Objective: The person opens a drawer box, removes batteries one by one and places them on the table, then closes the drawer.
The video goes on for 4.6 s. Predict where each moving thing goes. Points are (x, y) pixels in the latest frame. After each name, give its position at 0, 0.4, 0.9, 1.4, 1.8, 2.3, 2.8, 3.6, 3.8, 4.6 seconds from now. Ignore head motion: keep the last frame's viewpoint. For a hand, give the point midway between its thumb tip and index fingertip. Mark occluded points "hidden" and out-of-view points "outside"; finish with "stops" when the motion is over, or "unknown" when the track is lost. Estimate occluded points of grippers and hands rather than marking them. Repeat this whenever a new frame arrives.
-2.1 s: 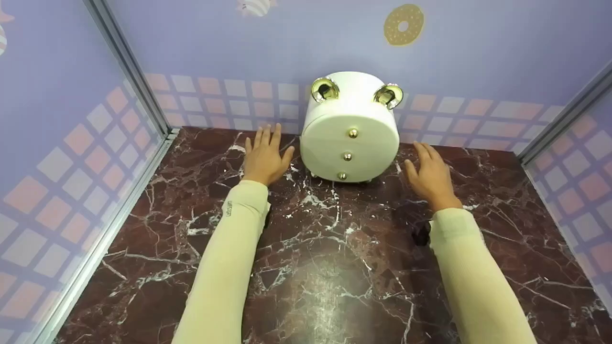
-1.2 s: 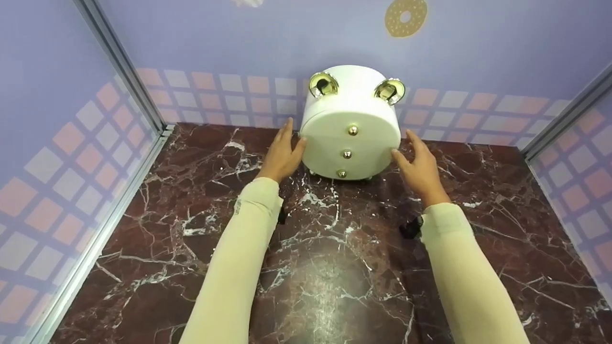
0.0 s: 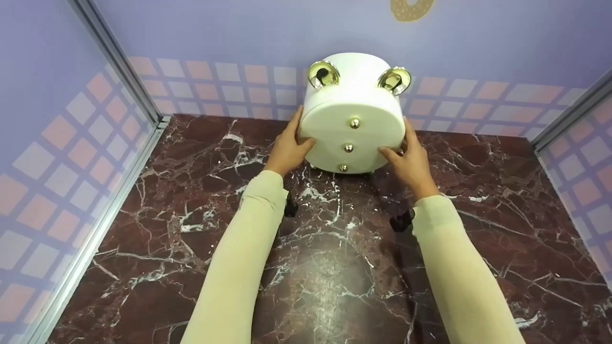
white round drawer box with gold ears: (353, 101) (352, 103) (351, 109) (351, 117) (352, 125) stops
white drawer with gold knob: (354, 119) (353, 121) (352, 127) (352, 136) (352, 145) stops
left hand: (305, 119) (304, 120) (303, 127) (302, 135) (300, 144) (299, 149) (298, 149) (294, 106) (299, 104) unknown
right hand: (388, 128) (387, 129) (388, 136) (388, 144) (389, 152) (390, 157) stops

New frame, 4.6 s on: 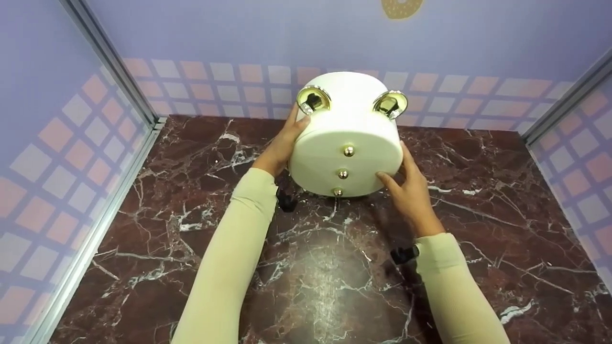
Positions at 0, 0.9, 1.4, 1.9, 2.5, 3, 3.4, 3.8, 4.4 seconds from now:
right hand: (385, 154) (388, 154) (394, 158) (372, 162) (354, 154) (343, 150) (340, 149) stops

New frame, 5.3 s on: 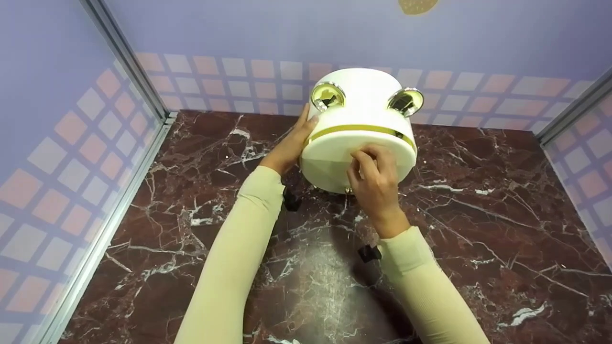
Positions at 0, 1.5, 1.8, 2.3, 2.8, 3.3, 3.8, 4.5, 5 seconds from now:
white drawer with gold knob: (359, 142) (360, 162) stops
right hand: (352, 152) (351, 179) (351, 184) (350, 187) (349, 189) (350, 191) (354, 196) (383, 182) (407, 157)

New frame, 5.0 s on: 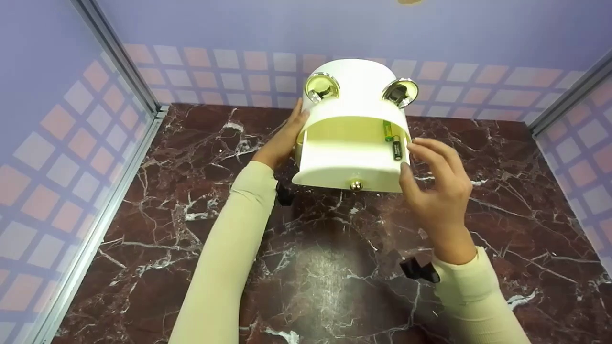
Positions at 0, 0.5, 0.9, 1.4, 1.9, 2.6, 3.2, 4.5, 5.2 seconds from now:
light blue battery: hidden hidden hidden hidden hidden hidden hidden (382, 151) (421, 150)
right hand: (403, 151) (395, 140) (379, 145) (368, 153) (360, 167) (359, 166) (357, 167) (384, 151) (422, 153)

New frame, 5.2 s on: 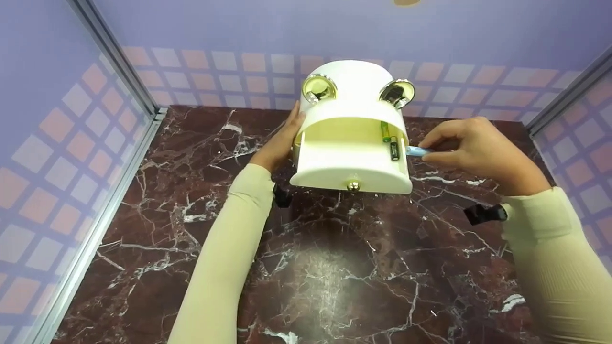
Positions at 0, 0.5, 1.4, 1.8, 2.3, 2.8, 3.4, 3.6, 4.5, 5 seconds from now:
light blue battery: (417, 151) (434, 160) (418, 181) (415, 185) hidden hidden hidden (414, 192) stops
right hand: (418, 153) (435, 163) (417, 181) (413, 185) (410, 185) (410, 186) (411, 182) (414, 177) (415, 162) (414, 151)

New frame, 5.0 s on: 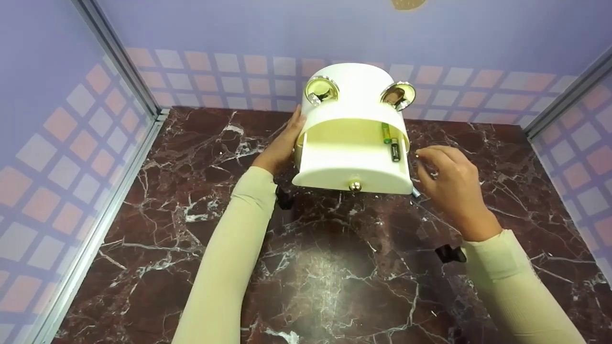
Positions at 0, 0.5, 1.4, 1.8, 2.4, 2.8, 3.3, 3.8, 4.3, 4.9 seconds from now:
black battery: (395, 152) (395, 152) (395, 152) (395, 152) (395, 152) (393, 161) (390, 161) (383, 156) (381, 159) (393, 148)
right hand: (415, 152) (403, 149) (375, 149) (375, 154) (369, 159) (376, 163) (381, 162) (369, 162) (370, 160) (383, 149)

